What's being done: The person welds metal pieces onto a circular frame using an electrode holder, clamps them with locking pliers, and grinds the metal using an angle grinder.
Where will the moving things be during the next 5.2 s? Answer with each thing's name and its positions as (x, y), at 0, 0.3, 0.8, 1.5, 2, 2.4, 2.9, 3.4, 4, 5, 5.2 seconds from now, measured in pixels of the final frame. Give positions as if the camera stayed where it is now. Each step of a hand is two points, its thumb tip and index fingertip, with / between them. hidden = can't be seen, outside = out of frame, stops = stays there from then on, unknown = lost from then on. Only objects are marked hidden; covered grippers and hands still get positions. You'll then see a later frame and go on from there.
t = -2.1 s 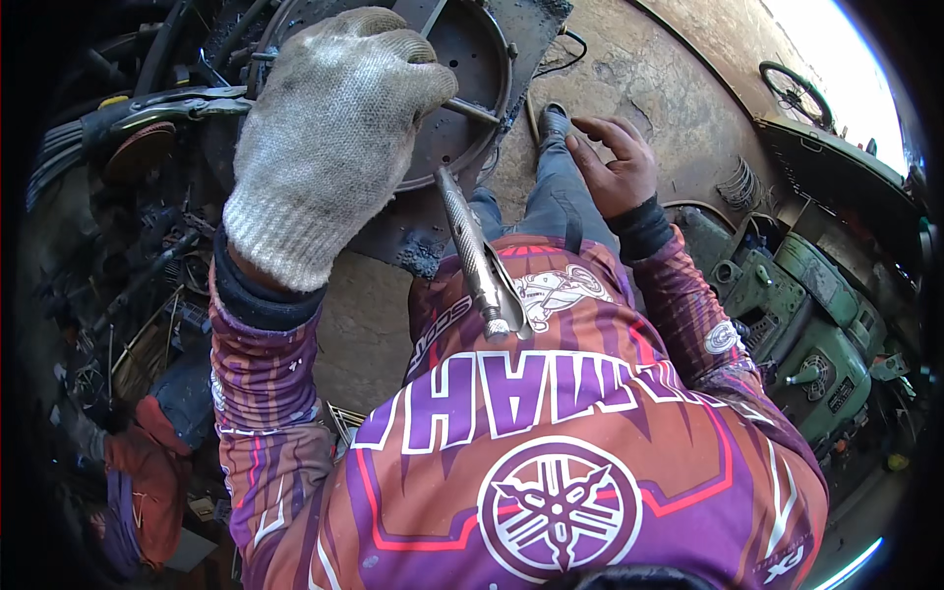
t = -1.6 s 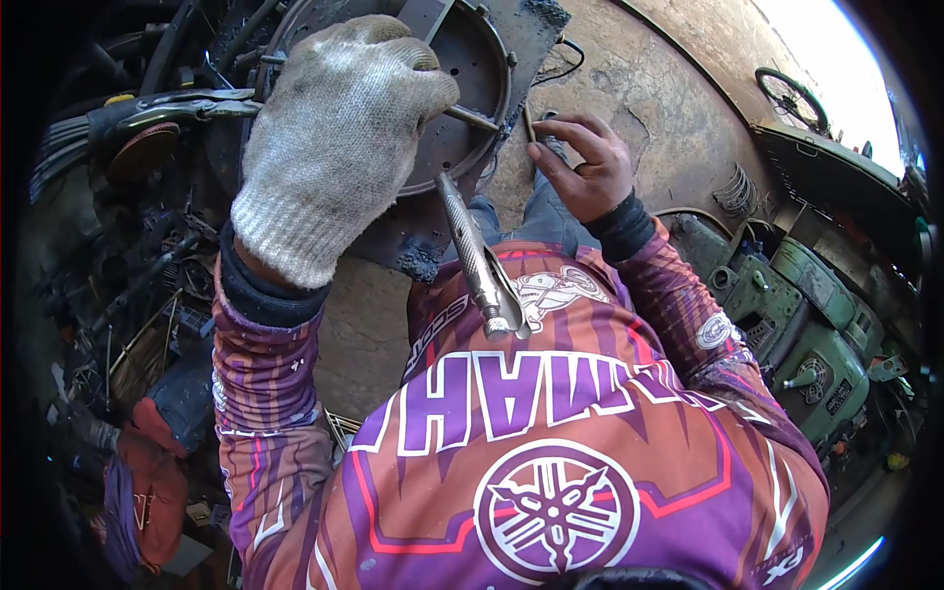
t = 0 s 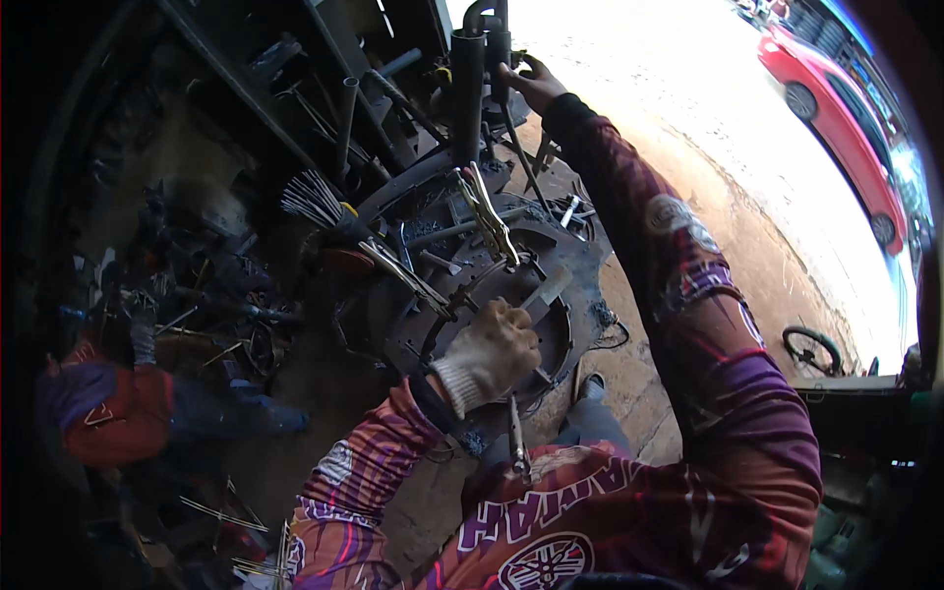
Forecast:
welding electrode holder: (499, 52) (474, 42) (772, 155) (640, 468) (586, 495) (579, 507) (561, 501) stops
left hand: (524, 357)/(526, 356) (521, 357)/(517, 356) (517, 354)/(523, 355) (508, 343)/(529, 340) (522, 343)/(537, 340) (519, 350)/(545, 351) (519, 352)/(546, 351) (532, 358)/(549, 354) stops
right hand: (491, 69)/(508, 56) (478, 51)/(492, 49) (775, 112)/(772, 110) (630, 477)/(639, 458) (577, 508)/(598, 496) (569, 514)/(590, 504) (565, 512)/(583, 499) (560, 514)/(579, 500) stops

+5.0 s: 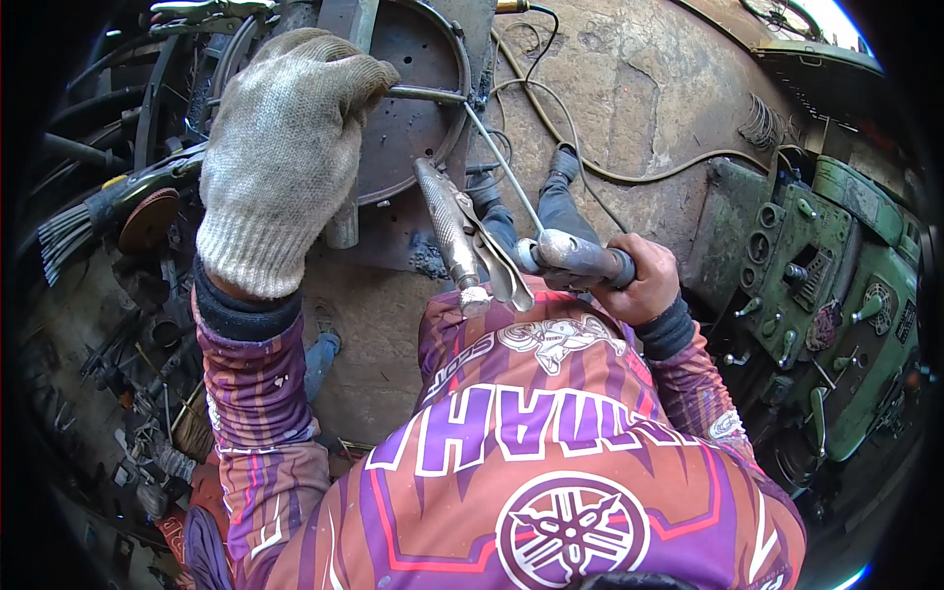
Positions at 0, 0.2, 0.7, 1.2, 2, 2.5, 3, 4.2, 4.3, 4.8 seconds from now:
welding electrode holder: (574, 257) (578, 258) (575, 257) (586, 198) (599, 93) (586, 77) (581, 79) (572, 78) (573, 75) (583, 78)

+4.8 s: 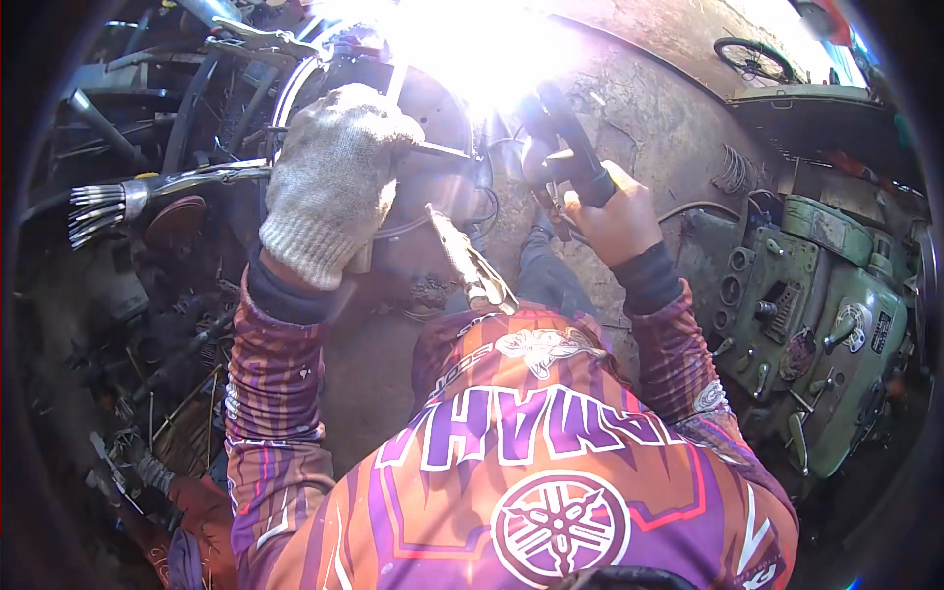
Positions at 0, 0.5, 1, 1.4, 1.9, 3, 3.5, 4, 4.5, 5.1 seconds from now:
welding electrode holder: (565, 145) (597, 143) (596, 254) (583, 273) (567, 283) (573, 290) (563, 284) (560, 281) (560, 280) (600, 262)
left hand: (392, 149)/(408, 140) (398, 142)/(407, 139) (389, 148)/(406, 131) (386, 145)/(405, 126) (389, 139)/(406, 122) (391, 148)/(411, 127) (388, 143)/(413, 124) (388, 141)/(406, 123) (370, 145)/(403, 124) (390, 146)/(404, 128)
right hand: (567, 194)/(583, 181) (579, 199)/(585, 179) (588, 281)/(584, 260) (581, 296)/(575, 269) (570, 307)/(574, 284) (560, 311)/(576, 284) (569, 304)/(573, 284) (568, 304)/(571, 279) (562, 303)/(570, 281) (582, 295)/(588, 272)

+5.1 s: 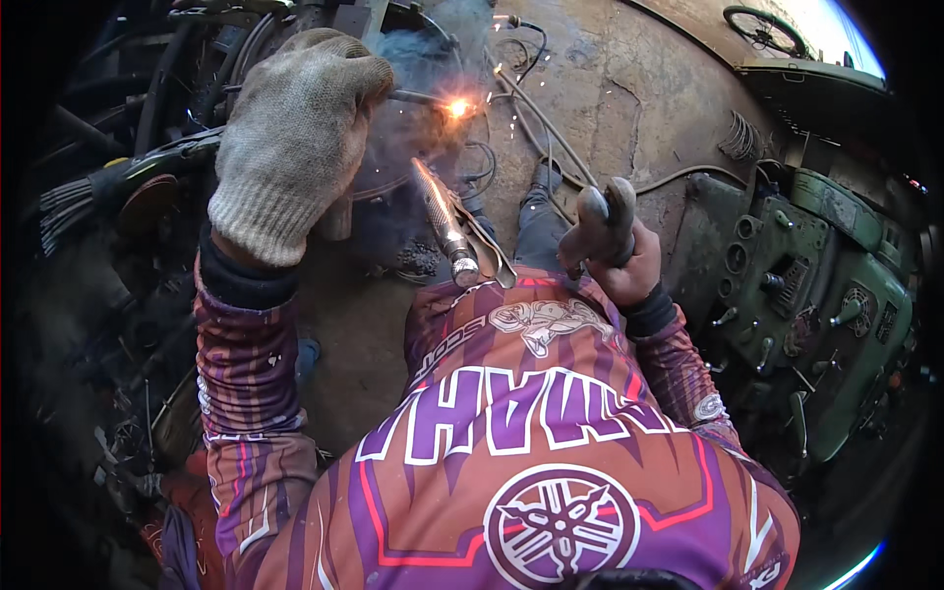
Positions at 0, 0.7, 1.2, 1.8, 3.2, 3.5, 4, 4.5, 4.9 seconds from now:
welding electrode holder: (605, 224) (642, 87) (618, 53) (634, 49) outside outside outside hidden outside
left hand: (361, 96)/(377, 75) (353, 112)/(380, 77) (360, 121)/(371, 91) (340, 95)/(342, 50) (303, 88)/(316, 133) (308, 82)/(321, 126) (312, 73)/(322, 120) (317, 75)/(325, 118) (333, 79)/(312, 109)
right hand: (586, 260)/(591, 235) (666, 116)/(651, 98) (659, 71)/(627, 63) (662, 73)/(636, 63) outside outside outside unknown

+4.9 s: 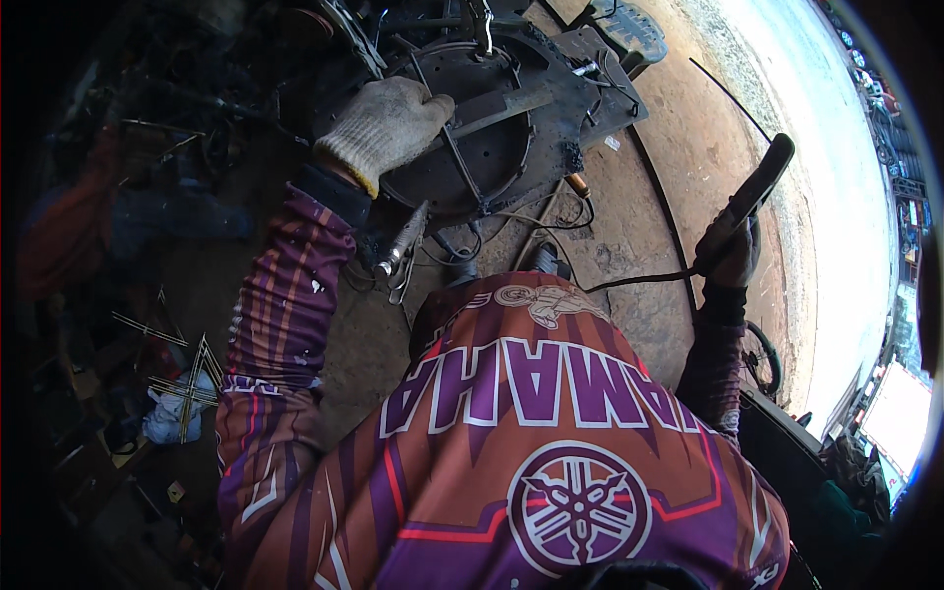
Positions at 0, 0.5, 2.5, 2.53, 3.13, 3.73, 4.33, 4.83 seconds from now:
welding electrode holder: (748, 199) (795, 149) hidden hidden hidden hidden hidden hidden
left hand: (453, 116)/(427, 113) (453, 104)/(429, 120) (416, 91)/(390, 113) (415, 92)/(390, 114) (338, 163)/(347, 164) (339, 241)/(347, 218) (359, 188)/(370, 180) (346, 141)/(356, 132)
right hand: (746, 213)/(728, 199) (789, 166)/(782, 159) (676, 124)/(669, 123) (676, 131)/(668, 131) (657, 153)/(647, 154) (500, 206)/(499, 218) (539, 238)/(542, 234) (607, 310)/(612, 320)

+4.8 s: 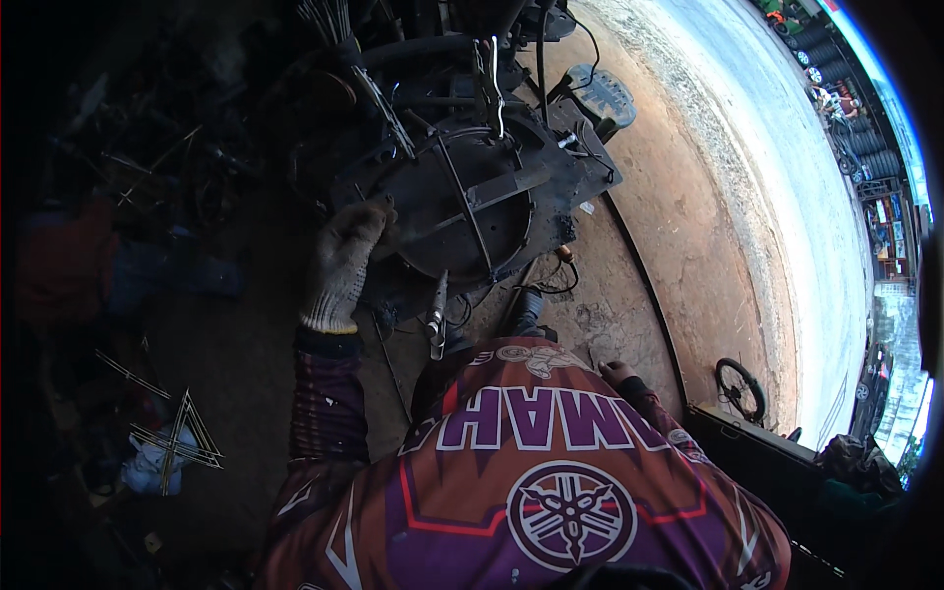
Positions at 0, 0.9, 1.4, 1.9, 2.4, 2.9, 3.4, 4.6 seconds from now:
left hand: (378, 221)/(385, 212) (424, 316)/(433, 260) (433, 311)/(423, 287) (418, 306)/(415, 288) (390, 310)/(377, 306) (396, 289)/(389, 278) (416, 294)/(440, 271) (426, 336)/(445, 289)
right hand: (594, 362)/(599, 370) (503, 319)/(480, 330) (443, 320)/(434, 343) (530, 288)/(510, 307) (593, 230)/(573, 245) (545, 290)/(526, 310) (475, 323)/(451, 353) (437, 328)/(428, 348)

